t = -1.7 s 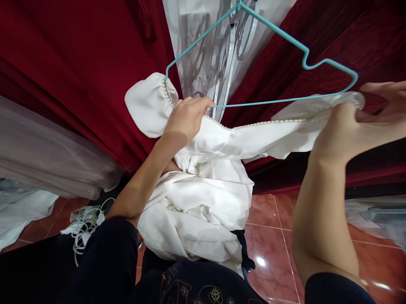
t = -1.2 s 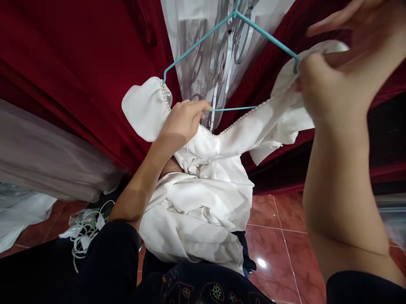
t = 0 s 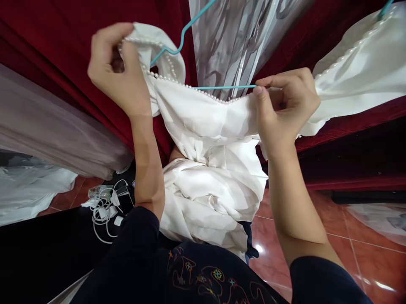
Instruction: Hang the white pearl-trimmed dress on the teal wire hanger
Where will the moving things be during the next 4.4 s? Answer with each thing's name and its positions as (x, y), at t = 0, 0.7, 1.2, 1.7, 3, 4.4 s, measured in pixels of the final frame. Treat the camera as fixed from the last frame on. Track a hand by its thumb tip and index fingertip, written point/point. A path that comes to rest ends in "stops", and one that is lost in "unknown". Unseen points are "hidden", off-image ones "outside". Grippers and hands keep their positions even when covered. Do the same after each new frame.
white pearl-trimmed dress: (213, 165) (213, 174) (220, 166) (217, 167) (212, 169) (218, 165)
teal wire hanger: (254, 38) (253, 38) (279, 17) (273, 19) (283, 26) (266, 23)
left hand: (114, 26)/(134, 32) (193, 76)/(200, 68) (199, 81)/(201, 88) (188, 82)/(191, 88) outside/(123, 11) (215, 91)/(235, 88)
right hand: (256, 88)/(255, 87) (262, 87)/(260, 84) (332, 45)/outside (374, 84)/(359, 77) (311, 88)/(296, 80) outside

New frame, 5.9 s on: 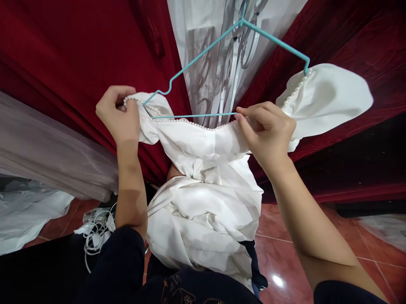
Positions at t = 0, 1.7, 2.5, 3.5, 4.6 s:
white pearl-trimmed dress: (206, 182) (209, 187) (208, 190) (208, 188) (211, 187)
teal wire hanger: (238, 76) (236, 74) (248, 72) (240, 78) (233, 80)
left hand: (136, 97)/(138, 94) (181, 121)/(192, 118) (187, 123)/(202, 114) (147, 53)/(128, 69) (206, 119)/(222, 119)
right hand: (238, 117)/(234, 114) (358, 79)/(351, 77) (273, 114)/(267, 109) (263, 119)/(250, 116) (355, 65)/(401, 34)

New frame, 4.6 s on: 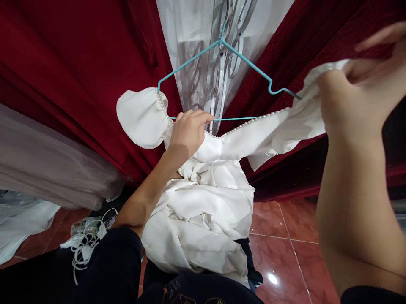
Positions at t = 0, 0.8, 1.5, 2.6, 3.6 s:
white pearl-trimmed dress: (206, 187) (205, 188) (203, 191) (203, 191) (202, 199)
left hand: (199, 124)/(214, 124) (174, 111)/(178, 98) (146, 137)/(147, 134) (176, 123)/(185, 122) (168, 145)/(173, 139)
right hand: (318, 80)/(346, 58) (217, 124)/(210, 122) (223, 122)/(218, 120) (308, 87)/(297, 77) (246, 121)/(241, 116)

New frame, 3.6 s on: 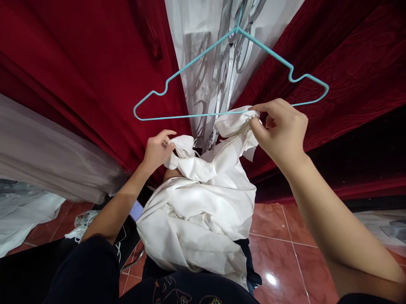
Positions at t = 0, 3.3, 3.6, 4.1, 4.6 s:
white pearl-trimmed dress: (203, 198) (204, 187) (205, 185) (204, 191) (201, 188)
left hand: (170, 142)/(175, 135) (192, 126)/(205, 134) (194, 128)/(206, 136) (200, 120)/(211, 126) (149, 87)/(151, 84)
right hand: (253, 119)/(247, 113) (335, 102)/(332, 86) (319, 65)/(328, 41) (223, 128)/(221, 115) (224, 120)/(220, 117)

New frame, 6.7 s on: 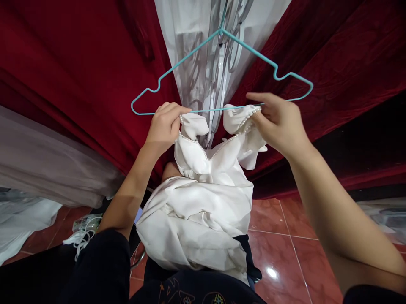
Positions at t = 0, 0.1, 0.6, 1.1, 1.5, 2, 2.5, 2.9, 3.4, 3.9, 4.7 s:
teal wire hanger: (222, 78) (225, 78) (235, 76) (232, 76) (230, 74) (230, 74) (231, 78) (222, 76) (220, 79) (223, 80) (220, 76)
left hand: (178, 117)/(192, 115) (176, 118)/(189, 115) (128, 110)/(131, 112) (139, 79)/(139, 81) (131, 58)/(134, 60) (160, 66)/(166, 66) (202, 108)/(216, 102) (193, 118)/(209, 117) (193, 120)/(209, 119) (196, 122)/(211, 122) (193, 117)/(206, 118)
right hand: (249, 116)/(240, 109) (246, 116)/(240, 116) (257, 120)/(245, 111) (259, 122)/(244, 109) (255, 122)/(240, 108) (257, 125)/(240, 109) (258, 121)/(242, 109) (303, 119)/(344, 91) (304, 72)/(325, 44) (297, 82)/(324, 67) (220, 122)/(213, 111)

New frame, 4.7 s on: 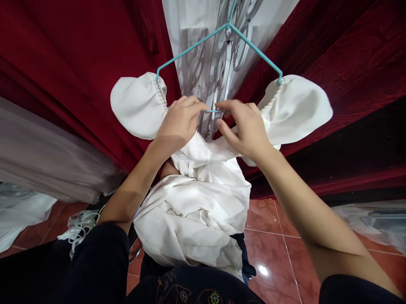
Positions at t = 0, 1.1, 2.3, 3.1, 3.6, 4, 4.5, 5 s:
right hand: (223, 121)/(216, 110) (229, 122)/(220, 117) (318, 95)/(308, 93) (251, 117)/(242, 113) (256, 116)/(245, 115) (250, 120)/(240, 117) (250, 118)/(241, 118) (294, 119)/(302, 109)

